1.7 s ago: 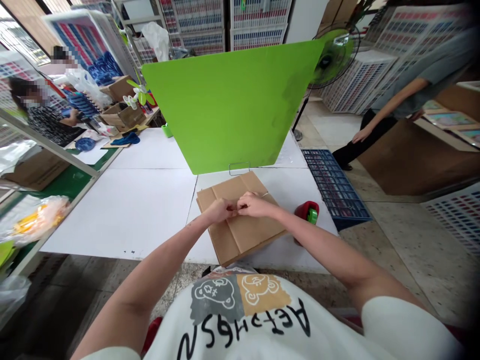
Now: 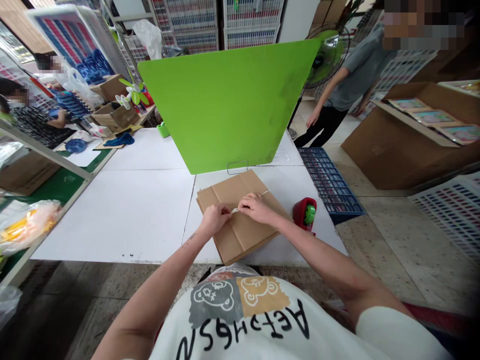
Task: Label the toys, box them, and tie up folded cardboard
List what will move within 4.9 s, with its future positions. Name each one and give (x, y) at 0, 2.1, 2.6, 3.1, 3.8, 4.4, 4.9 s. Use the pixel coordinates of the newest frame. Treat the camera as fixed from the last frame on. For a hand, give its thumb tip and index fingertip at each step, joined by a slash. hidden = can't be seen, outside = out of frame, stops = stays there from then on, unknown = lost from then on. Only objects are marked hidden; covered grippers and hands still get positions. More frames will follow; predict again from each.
right hand: (240, 208)/(241, 213) (309, 226)/(310, 231) (307, 236)/(309, 241) (318, 239)/(322, 243) (234, 212)/(239, 213) (235, 210)/(239, 210) (234, 209)/(232, 212)

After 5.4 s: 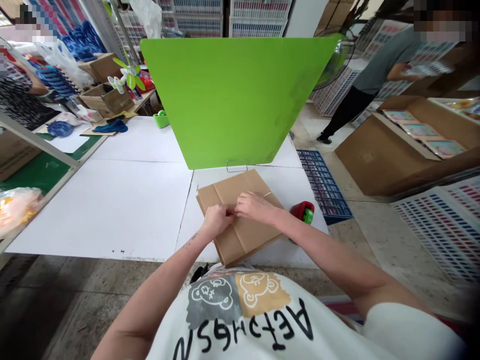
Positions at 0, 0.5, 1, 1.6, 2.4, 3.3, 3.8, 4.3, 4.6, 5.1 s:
left hand: (232, 217)/(233, 216) (231, 216)/(231, 218) (232, 216)/(232, 217) (230, 215)/(230, 216) (241, 210)/(235, 208) (234, 203)/(235, 206) (240, 210)/(236, 208) (241, 206)/(237, 212) (245, 206)/(241, 210) (241, 206)/(241, 209)
right hand: (237, 214)/(239, 212) (236, 213)/(235, 209) (236, 212)/(239, 209) (237, 208)/(236, 208) (308, 215)/(304, 209) (319, 227)/(317, 224) (311, 232)/(307, 234) (311, 233)/(309, 235) (304, 240)/(304, 245) (325, 223)/(325, 225)

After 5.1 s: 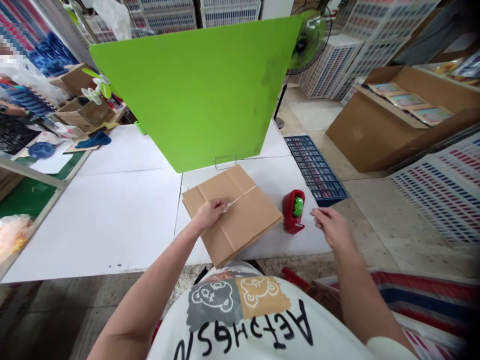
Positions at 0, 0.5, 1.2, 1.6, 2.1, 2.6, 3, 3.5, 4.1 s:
right hand: (311, 212)/(312, 212) (229, 205)/(232, 207) (232, 208)/(231, 205) (232, 207)/(228, 204) (229, 203)/(230, 205) (231, 202)/(227, 200) (231, 203)/(230, 205) (234, 206)/(232, 207) (230, 204)/(228, 204)

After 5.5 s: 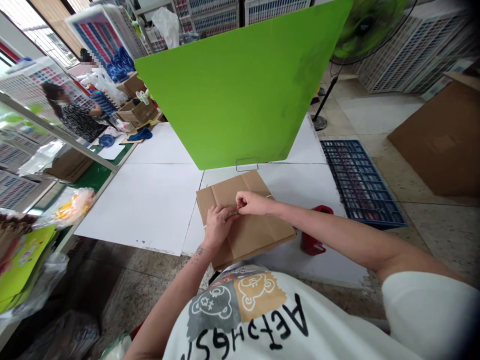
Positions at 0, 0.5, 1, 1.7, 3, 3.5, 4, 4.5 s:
bundle of folded brown cardboard tied with string: (243, 217) (243, 217) (241, 218) (240, 216) (236, 221) (174, 260) (112, 299) (49, 338)
left hand: (235, 215)/(236, 210) (232, 214)/(234, 216) (234, 216)/(233, 210) (237, 213)/(238, 215) (203, 294)/(205, 287) (164, 328)/(170, 317) outside outside
right hand: (240, 212)/(239, 206) (239, 213)/(239, 207) (244, 212)/(246, 214) (246, 207)/(244, 216) (226, 222)/(234, 221) unknown

